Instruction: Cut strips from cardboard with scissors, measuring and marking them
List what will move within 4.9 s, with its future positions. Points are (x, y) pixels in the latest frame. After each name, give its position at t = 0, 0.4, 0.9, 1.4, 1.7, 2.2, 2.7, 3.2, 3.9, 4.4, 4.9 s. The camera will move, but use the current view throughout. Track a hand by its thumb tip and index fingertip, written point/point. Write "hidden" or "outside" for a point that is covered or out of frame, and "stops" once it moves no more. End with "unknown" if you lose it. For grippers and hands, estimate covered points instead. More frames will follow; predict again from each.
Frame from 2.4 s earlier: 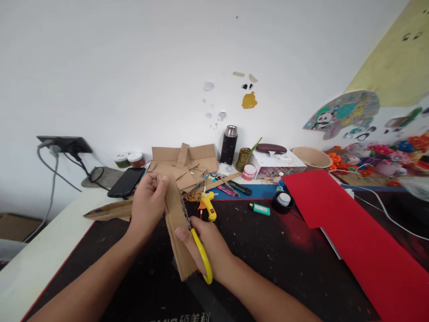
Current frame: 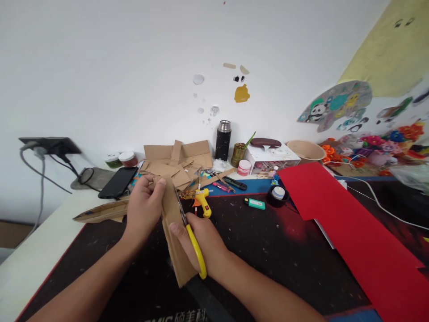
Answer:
scissors with yellow and red handles: (188, 228) (188, 228) (188, 228) (186, 230) (188, 228) (190, 227) (190, 226) (191, 221) (192, 221) stops
wide rectangular cardboard strip: (174, 228) (174, 228) (173, 228) (172, 228) (173, 231) (178, 241) (180, 243) (172, 236) (177, 243) (182, 247) (183, 248)
left hand: (167, 178)/(162, 183) (167, 178)/(162, 183) (166, 178)/(161, 183) (168, 178)/(163, 183) (171, 181)/(165, 185) (177, 184)/(170, 189) (178, 185)/(172, 190) (170, 178)/(163, 184) (178, 184)/(171, 188) (183, 188)/(176, 192) (182, 188)/(176, 192)
right hand: (165, 229)/(182, 235) (166, 227)/(184, 234) (168, 225)/(177, 236) (154, 244)/(178, 239) (157, 239)/(177, 235) (164, 230)/(177, 232) (166, 226)/(175, 231) (167, 222)/(180, 231) (171, 216)/(186, 229) (173, 214)/(184, 226) (174, 213)/(180, 226)

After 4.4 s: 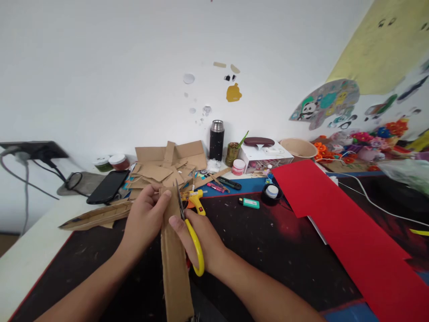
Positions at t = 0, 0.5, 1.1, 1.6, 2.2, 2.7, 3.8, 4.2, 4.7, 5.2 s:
scissors with yellow and red handles: (186, 223) (187, 222) (187, 222) (199, 210) (187, 222) (186, 224) stops
wide rectangular cardboard strip: (174, 251) (175, 252) (176, 253) (165, 225) (158, 216) (158, 221) (153, 213) (147, 216) (146, 217) (150, 212)
left hand: (174, 191)/(167, 195) (173, 191)/(168, 195) (174, 192)/(168, 196) (153, 177)/(149, 183) (142, 171)/(138, 178) (148, 171)/(158, 177) (104, 168)/(134, 175) (101, 174)/(123, 180) (105, 179)/(122, 182) (106, 176)/(134, 176)
right hand: (164, 217)/(176, 230) (165, 217)/(173, 230) (169, 216)/(180, 232) (187, 197)/(185, 215) (165, 219)/(178, 230) (163, 229)/(177, 235) (163, 223)/(176, 229) (161, 226)/(174, 231) (158, 229)/(172, 233) (161, 223)/(173, 230)

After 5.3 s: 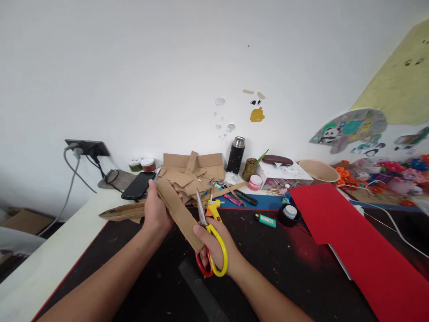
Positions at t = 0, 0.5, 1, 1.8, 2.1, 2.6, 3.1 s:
scissors with yellow and red handles: (206, 231) (201, 236) (201, 236) (207, 230) (208, 226) (212, 224) (215, 226)
wide rectangular cardboard strip: (180, 214) (177, 218) (176, 215) (180, 207) (183, 202) (190, 212) (198, 222)
left hand: (152, 178)/(171, 183) (154, 175)/(170, 187) (152, 174)/(167, 181) (155, 175)/(179, 173) (175, 177)/(176, 178) (186, 180)/(177, 189) (197, 191)/(199, 196)
right hand: (189, 223)/(194, 233) (185, 230)/(190, 239) (185, 230)/(192, 240) (193, 223)/(194, 234) (199, 218)/(197, 234) (200, 214)/(201, 227) (200, 219)/(200, 228)

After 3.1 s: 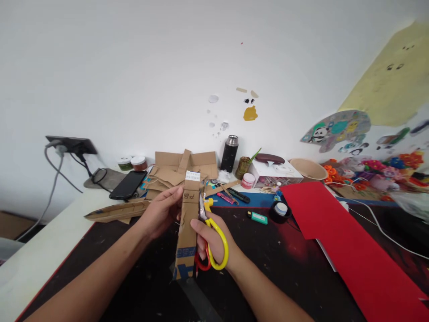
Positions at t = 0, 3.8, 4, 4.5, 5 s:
scissors with yellow and red handles: (206, 224) (166, 266) (151, 278) (141, 276) (137, 285)
wide rectangular cardboard strip: (189, 221) hidden (153, 186) (174, 199) (167, 191)
right hand: (190, 218)/(192, 227) (147, 297)/(158, 271) (137, 307)/(151, 273) (136, 298)/(147, 273) (141, 271)/(145, 268)

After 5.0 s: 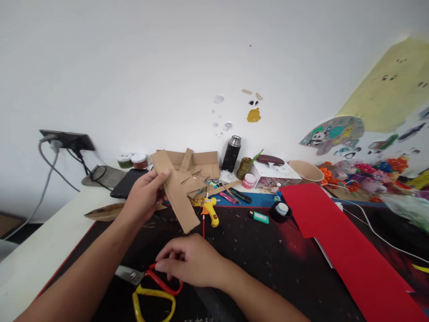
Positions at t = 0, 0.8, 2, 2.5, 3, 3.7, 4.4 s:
wide rectangular cardboard strip: (175, 191) (180, 194) (166, 204) (159, 207) (190, 187) (193, 202) (205, 205)
left hand: (175, 172)/(172, 178) (178, 176)/(173, 181) (140, 168)/(170, 173) (120, 167)/(146, 173) (162, 175)/(167, 175) (187, 211)/(191, 199) (192, 213)/(194, 203)
right hand: (150, 270)/(153, 267) (193, 211)/(190, 230) (177, 227)/(179, 250) (181, 225)/(186, 241) (223, 189)/(222, 203) (223, 189)/(223, 202) (213, 195)/(210, 214)

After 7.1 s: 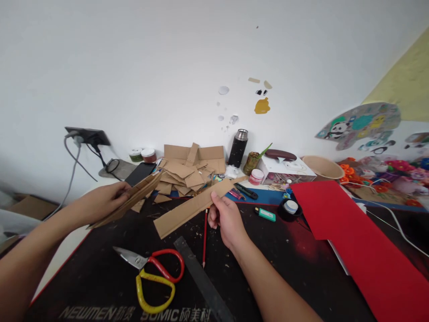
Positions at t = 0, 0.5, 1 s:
pointed boat-shaped cardboard piece: (129, 199) (169, 197) (188, 206)
left hand: (131, 194)/(130, 197) (169, 203)/(172, 198) (189, 206)/(190, 209)

